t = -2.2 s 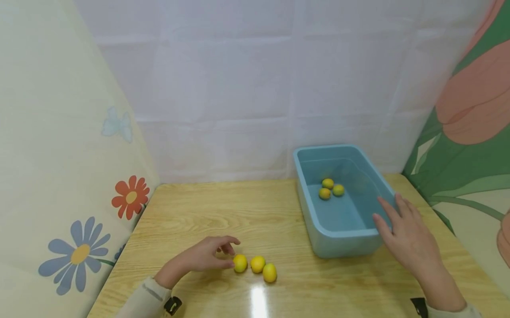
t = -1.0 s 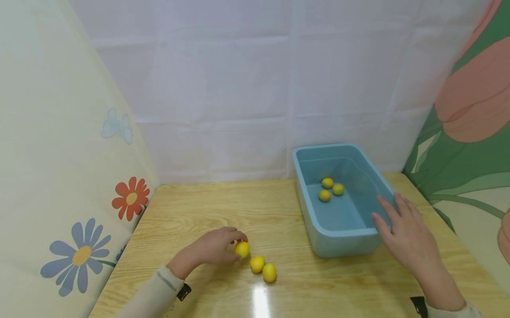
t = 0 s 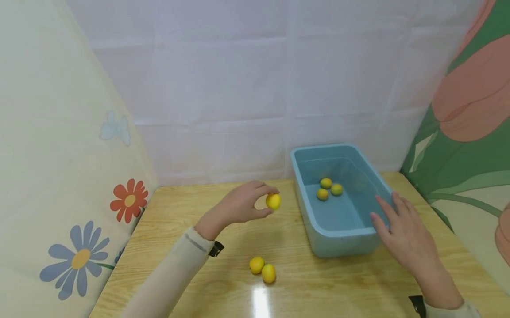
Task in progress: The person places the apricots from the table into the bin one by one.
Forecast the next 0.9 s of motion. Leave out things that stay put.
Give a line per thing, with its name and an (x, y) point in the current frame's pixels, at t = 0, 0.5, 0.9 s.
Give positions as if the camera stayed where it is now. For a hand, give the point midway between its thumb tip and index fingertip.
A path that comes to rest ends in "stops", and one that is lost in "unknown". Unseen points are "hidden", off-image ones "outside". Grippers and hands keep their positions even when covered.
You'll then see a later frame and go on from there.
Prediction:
yellow apricot: (273, 201) (285, 189) (298, 182)
left hand: (266, 204) (278, 192) (291, 185)

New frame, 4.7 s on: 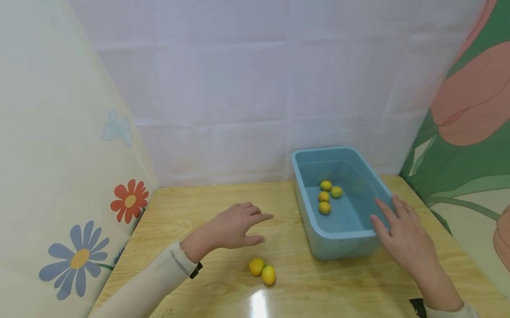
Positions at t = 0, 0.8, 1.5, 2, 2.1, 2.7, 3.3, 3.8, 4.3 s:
yellow apricot: (257, 267) (257, 267) (257, 267) (256, 269) (257, 268) (261, 251) (266, 224) (276, 204) (288, 186)
left hand: (260, 229) (249, 257) (248, 267) (250, 271) (249, 271) (254, 253) (260, 226) (269, 206) (283, 190)

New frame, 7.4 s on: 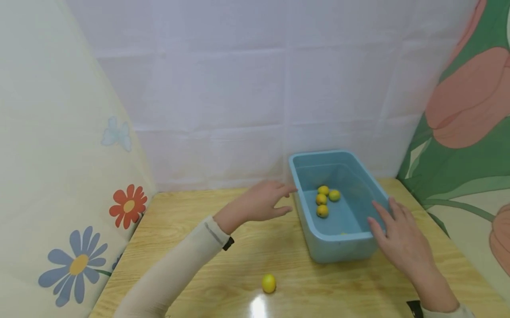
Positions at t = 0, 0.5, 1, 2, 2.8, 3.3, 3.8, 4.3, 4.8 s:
yellow apricot: (269, 284) (269, 284) (269, 284) (269, 284) (269, 284) (269, 282) (271, 267) (272, 249) (279, 214)

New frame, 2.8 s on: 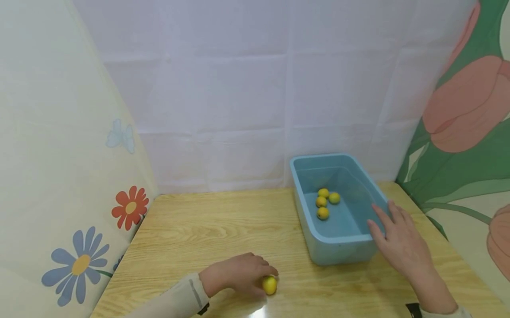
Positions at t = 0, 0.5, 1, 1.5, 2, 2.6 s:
yellow apricot: (270, 285) (269, 283) (272, 268) (273, 250) (280, 215) (311, 182)
left hand: (263, 287) (262, 285) (264, 269) (265, 251) (274, 217) (304, 186)

